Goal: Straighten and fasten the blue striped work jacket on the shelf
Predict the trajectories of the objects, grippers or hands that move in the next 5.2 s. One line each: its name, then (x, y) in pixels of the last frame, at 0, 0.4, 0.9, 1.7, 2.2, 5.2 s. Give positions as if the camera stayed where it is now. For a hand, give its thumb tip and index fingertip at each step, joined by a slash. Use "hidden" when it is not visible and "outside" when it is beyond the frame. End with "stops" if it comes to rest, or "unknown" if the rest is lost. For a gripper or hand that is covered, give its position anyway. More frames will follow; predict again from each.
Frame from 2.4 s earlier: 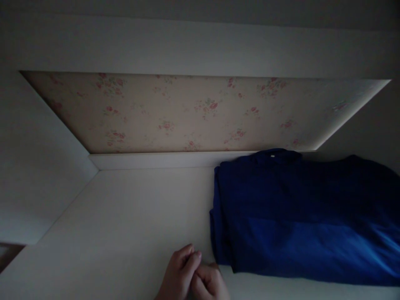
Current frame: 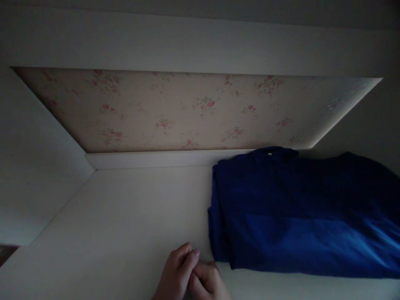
blue work jacket with split reflective stripe: (303, 212) (303, 212) (303, 212) (303, 212) (303, 212) outside
left hand: (198, 250)/(187, 266) (197, 251)/(189, 267) (197, 251)/(187, 265) (197, 252)/(186, 269) (201, 257)/(201, 251) outside/(29, 286)
right hand: (186, 276)/(194, 287) (186, 277)/(194, 288) (186, 276)/(194, 288) (183, 276)/(195, 290) (193, 285)/(211, 299) unknown

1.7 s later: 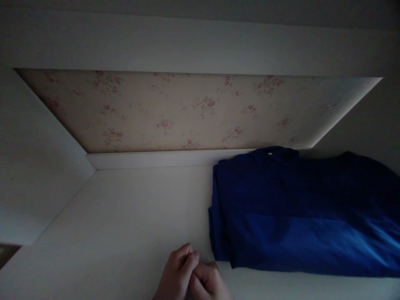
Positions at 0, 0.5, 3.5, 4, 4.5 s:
blue work jacket with split reflective stripe: (303, 212) (303, 212) outside outside outside
left hand: (198, 251)/(187, 268) (202, 256)/(201, 250) outside/(33, 285) outside unknown
right hand: (184, 275)/(196, 289) (194, 284)/(211, 299) unknown

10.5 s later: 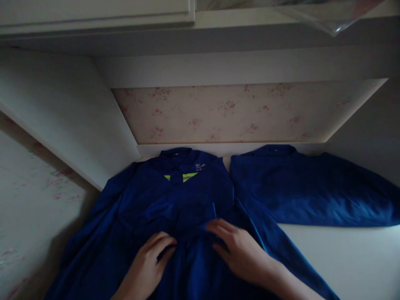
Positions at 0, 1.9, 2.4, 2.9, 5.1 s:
blue work jacket with split reflective stripe: (181, 225) hidden (189, 219) (189, 219) hidden
blue work jacket with continuous reflective stripe: (306, 187) (306, 187) (306, 187) (305, 181) (175, 218)
left hand: (174, 249)/(178, 244) (188, 217)/(186, 206) (245, 232)/(246, 215) (250, 221)/(245, 199) unknown

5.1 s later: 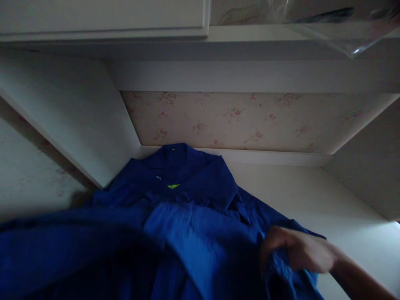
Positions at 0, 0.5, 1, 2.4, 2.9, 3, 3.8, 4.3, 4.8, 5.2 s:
blue work jacket with continuous reflective stripe: (175, 225) (172, 240) (171, 235) (171, 237) (171, 232) (171, 232) (186, 195) stops

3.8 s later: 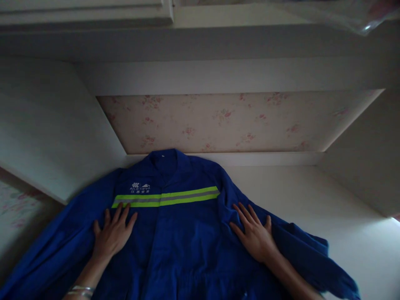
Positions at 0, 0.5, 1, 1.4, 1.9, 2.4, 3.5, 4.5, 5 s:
left hand: (133, 214)/(127, 203) (133, 210)/(130, 201) (228, 215)/(226, 228) (222, 213)/(222, 223) (219, 212)/(221, 223) (221, 212)/(226, 219) stops
right hand: (230, 220)/(232, 203) (262, 218)/(263, 205) (233, 210)/(236, 226) (220, 203)/(223, 218) stops

